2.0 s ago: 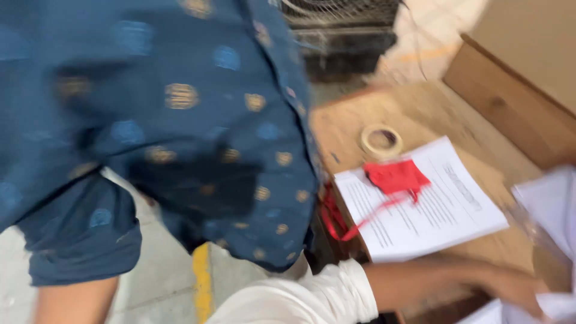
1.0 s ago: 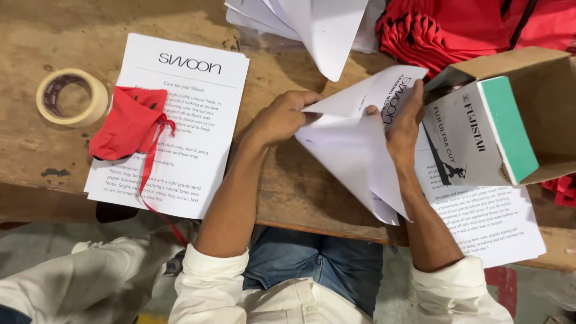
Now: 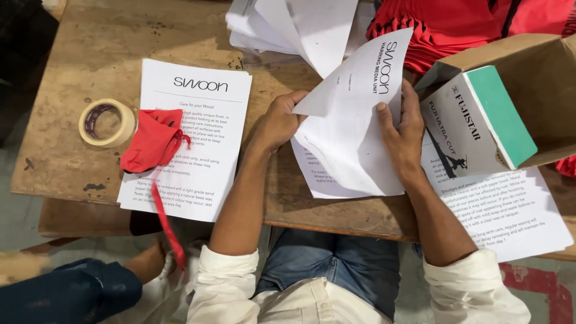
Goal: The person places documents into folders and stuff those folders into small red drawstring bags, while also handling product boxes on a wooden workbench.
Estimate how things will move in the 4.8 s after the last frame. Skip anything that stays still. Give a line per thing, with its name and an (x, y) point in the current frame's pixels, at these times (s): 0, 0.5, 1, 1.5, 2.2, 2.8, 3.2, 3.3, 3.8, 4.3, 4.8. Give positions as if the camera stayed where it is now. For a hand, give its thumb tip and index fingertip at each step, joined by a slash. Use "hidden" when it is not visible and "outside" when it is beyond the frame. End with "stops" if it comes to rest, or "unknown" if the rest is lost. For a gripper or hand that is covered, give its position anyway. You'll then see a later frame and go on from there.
white Swoon instruction document: (353, 121) (351, 122) (350, 122) (355, 125) (336, 152) (328, 157) (318, 161) (316, 161) (311, 167) (313, 165) (317, 164)
left hand: (318, 110)/(324, 100) (314, 106)/(320, 104) (312, 103)/(317, 100) (321, 123)/(321, 111) (296, 116)/(312, 103) (289, 116)/(306, 107) (302, 113)/(311, 98) (295, 110)/(301, 94) (293, 159)/(297, 145) (324, 192)/(325, 164) (327, 190)/(331, 153)
right hand: (379, 104)/(398, 79) (375, 103)/(393, 78) (370, 105)/(411, 70) (382, 116)/(381, 108) (368, 133)/(362, 124) (360, 154)/(367, 119) (355, 156)/(340, 147) (353, 162)/(333, 152) (351, 171)/(326, 160) (356, 173)/(329, 163) (355, 176)/(331, 162)

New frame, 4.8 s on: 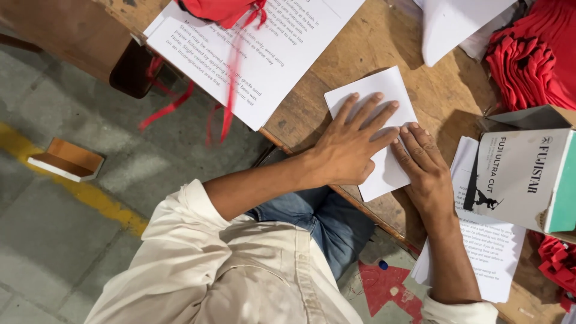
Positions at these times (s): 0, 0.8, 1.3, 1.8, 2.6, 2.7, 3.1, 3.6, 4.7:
white Swoon instruction document: (374, 131) (372, 133) (368, 134) (373, 144) (385, 141) (386, 138) (445, 126) (434, 138) (416, 161)
left hand: (369, 161)/(397, 130) (393, 129)/(414, 98) (392, 117)/(407, 81) (384, 122)/(408, 75) (397, 125)/(432, 92) (403, 129)/(432, 111) (413, 97)/(408, 95) (413, 98)/(418, 90) (385, 122)/(406, 127)
right hand: (401, 164)/(394, 138) (399, 168)/(394, 140) (411, 152)/(413, 121) (408, 148)/(412, 115) (423, 165)/(430, 165) (425, 165)/(435, 162) (481, 147)/(513, 129) (439, 148)/(438, 143) (442, 157)/(446, 146)

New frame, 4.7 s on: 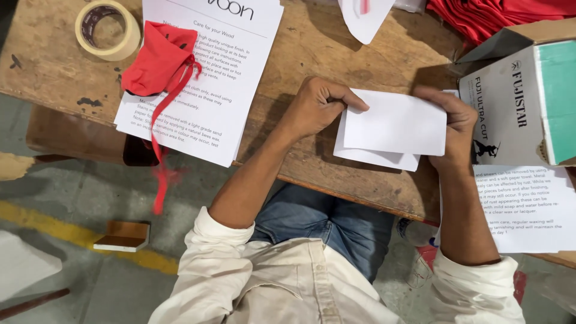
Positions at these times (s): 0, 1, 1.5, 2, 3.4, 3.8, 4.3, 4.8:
white Swoon instruction document: (392, 128) (383, 137) (403, 120) (394, 109) (385, 144) (383, 154) (388, 160) (392, 132)
left hand: (346, 104)/(365, 101) (351, 110)/(362, 104) (341, 122)/(379, 116) (357, 100)/(365, 83) (367, 106)/(374, 116) (373, 118)/(374, 114) (378, 123)/(378, 116) (385, 120)/(369, 46)
right hand: (414, 113)/(413, 101) (397, 124)/(399, 106) (419, 108)/(414, 109) (441, 130)/(406, 112) (413, 99)/(407, 103) (409, 106)/(408, 102) (402, 113)/(398, 104) (397, 98)/(396, 85)

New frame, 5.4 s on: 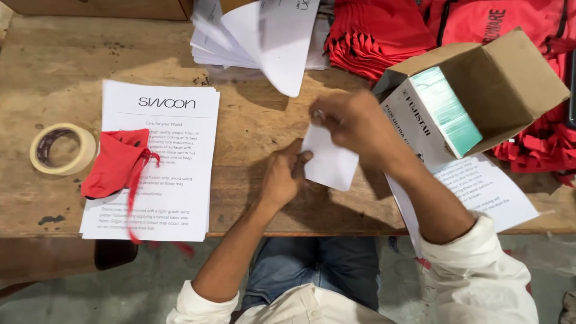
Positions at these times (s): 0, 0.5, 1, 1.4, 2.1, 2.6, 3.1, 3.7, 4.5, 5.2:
white Swoon instruction document: (329, 155) (330, 149) (332, 147) (251, 120) (309, 131) (316, 158) (304, 137) (324, 147) (325, 146) (356, 125)
red HARDWARE pouch: hidden (377, 23) (350, 3) (284, 101) (349, 142) (362, 146) (352, 153) (330, 180) (316, 167) (311, 158)
left hand: (312, 156)/(315, 141) (303, 155)/(301, 158) (306, 157)/(301, 160) (251, 136)/(262, 128) (287, 152)/(289, 150) (309, 160)/(322, 156) (294, 147)/(301, 148) (292, 149)/(296, 143) (292, 149)/(290, 145) (318, 184)/(328, 170)
right hand: (336, 113)/(324, 107) (387, 56)/(397, 35) outside (278, 115)/(275, 102) (362, 151)/(367, 143) (372, 139)/(372, 140) (373, 163)/(374, 156) (335, 177)/(331, 162) (323, 160)/(327, 139) (364, 136)/(348, 131)

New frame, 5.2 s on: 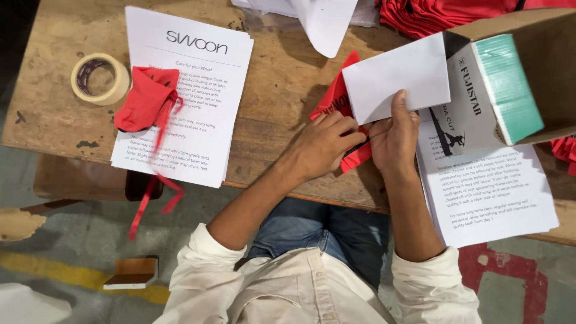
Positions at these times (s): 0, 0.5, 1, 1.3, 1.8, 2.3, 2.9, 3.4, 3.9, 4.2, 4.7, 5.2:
white Swoon instruction document: (397, 79) (438, 122) (414, 151) (400, 147) (402, 137) (393, 130) (387, 134) stops
red HARDWARE pouch: (340, 112) (351, 126) (354, 108) (357, 111) (357, 107) (365, 109) (368, 107) (369, 105) (369, 106) (370, 109) (363, 121) (360, 126)
left hand: (344, 142)/(356, 127) (379, 135)/(375, 118) (389, 130)/(389, 108) (394, 126)/(393, 104) (388, 110)/(387, 102) (393, 118)/(398, 110) (396, 125)/(407, 115) (409, 135)/(409, 116) (396, 121)/(403, 113) (389, 118)/(399, 116) (344, 146)/(354, 140) (362, 164)/(342, 158)
right hand: (405, 92)/(386, 87) (449, 138)/(507, 105) (419, 157)/(451, 105) (404, 147)/(441, 101) (412, 124)/(409, 115) (405, 107)/(399, 116) (404, 112)/(393, 112) (400, 111)/(389, 113) (403, 122)/(392, 113) (405, 123)/(394, 117) (399, 121)/(392, 116) (406, 120)/(399, 121)

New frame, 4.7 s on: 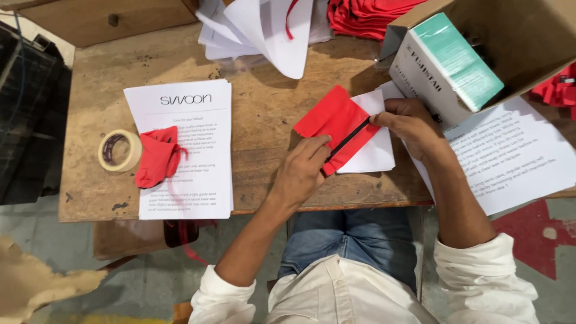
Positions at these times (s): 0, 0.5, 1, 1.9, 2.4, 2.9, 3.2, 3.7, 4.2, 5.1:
white Swoon instruction document: (365, 133) (367, 132) (410, 128) (360, 175) (351, 181) (353, 178) (357, 178) (354, 177) (358, 176) (347, 181)
red HARDWARE pouch: (337, 129) (331, 135) (321, 136) (317, 131) (319, 129) (320, 122) (327, 123) (317, 128) (320, 134) (317, 138)
left hand: (322, 157)/(327, 149) (343, 168)/(323, 167) (328, 153)/(322, 148) (338, 149)/(333, 148) (342, 140)/(338, 140) (349, 140)/(346, 133) (351, 144)/(350, 136) (330, 155)/(331, 144) (347, 158)/(344, 140) (345, 161)/(349, 149)
right hand: (373, 119)/(368, 116) (378, 117)/(375, 119) (422, 136)/(434, 133) (365, 156)/(374, 137) (353, 165)/(353, 138) (357, 155)/(363, 136) (361, 151)/(368, 146) (366, 172)/(375, 161) (377, 186)/(377, 191) (364, 185)/(364, 187)

